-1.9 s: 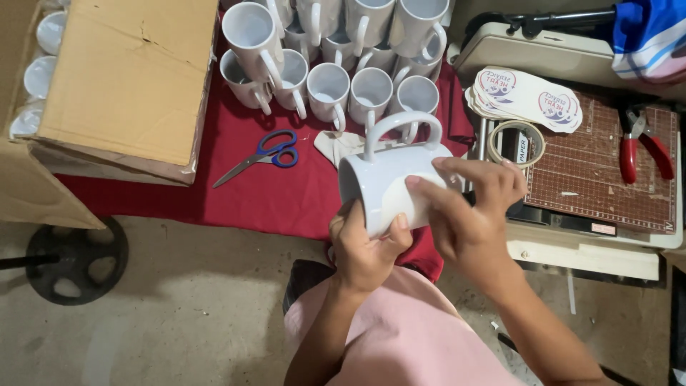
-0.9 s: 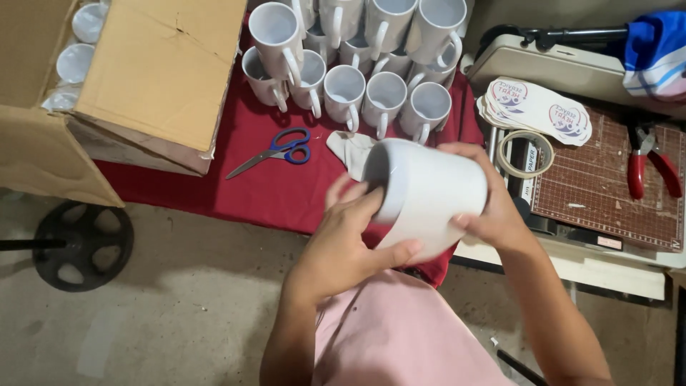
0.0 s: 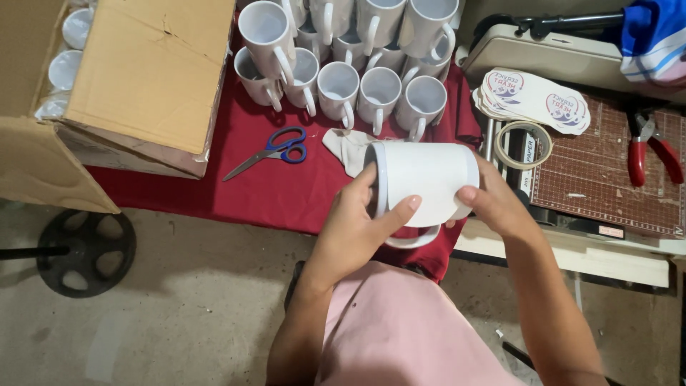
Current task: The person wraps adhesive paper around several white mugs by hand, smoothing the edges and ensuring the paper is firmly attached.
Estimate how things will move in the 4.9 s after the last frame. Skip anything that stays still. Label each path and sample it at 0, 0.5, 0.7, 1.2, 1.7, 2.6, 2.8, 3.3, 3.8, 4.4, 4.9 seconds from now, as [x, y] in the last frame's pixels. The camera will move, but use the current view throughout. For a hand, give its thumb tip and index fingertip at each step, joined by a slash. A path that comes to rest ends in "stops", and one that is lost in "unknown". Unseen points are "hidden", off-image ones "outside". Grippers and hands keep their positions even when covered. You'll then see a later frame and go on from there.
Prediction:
white mug wrapped in paper: [422, 184] [417, 185] [420, 179] [411, 168] [404, 165] [418, 164] [432, 160] [524, 171] [655, 232] outside outside
left hand: [417, 198]/[413, 164] [412, 191]/[408, 161] [411, 197]/[409, 167] [400, 186]/[399, 156] [394, 186]/[391, 154] [415, 194]/[411, 163] [425, 189]/[421, 156] [515, 198]/[507, 165] [659, 263]/[643, 217] outside outside
right hand: [463, 193]/[441, 153] [434, 209]/[433, 144] [433, 211]/[437, 135] [421, 215]/[442, 196] [425, 206]/[428, 205] [427, 200]/[479, 146] [438, 204]/[497, 141] [522, 222]/[604, 163] outside outside outside

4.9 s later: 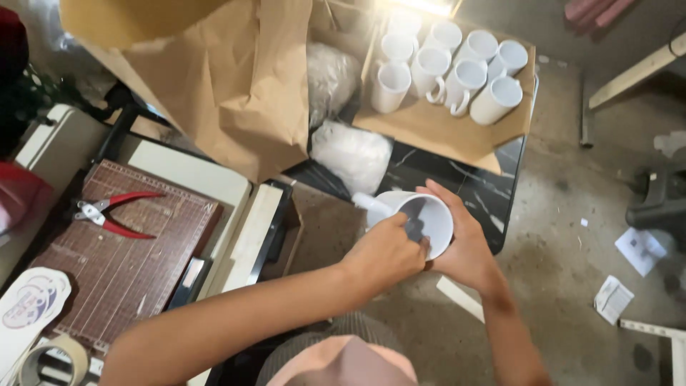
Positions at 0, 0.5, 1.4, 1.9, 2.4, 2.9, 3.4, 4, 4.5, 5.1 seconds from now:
white mug wrapped in paper: [413, 223] [447, 114] [425, 106] [427, 109] [427, 109] [427, 109] [428, 111] [433, 105] stops
left hand: [403, 257]/[420, 240] [340, 226]/[359, 202] [231, 346]/[229, 331] unknown
right hand: [410, 260]/[429, 183] [433, 125]/[470, 102] [418, 118]/[443, 86] [439, 72]/[456, 66] [412, 73]/[437, 54] [420, 79]/[432, 52] [422, 118]/[439, 89] [426, 112]/[447, 85] [419, 103]/[442, 79] [424, 107]/[466, 80]

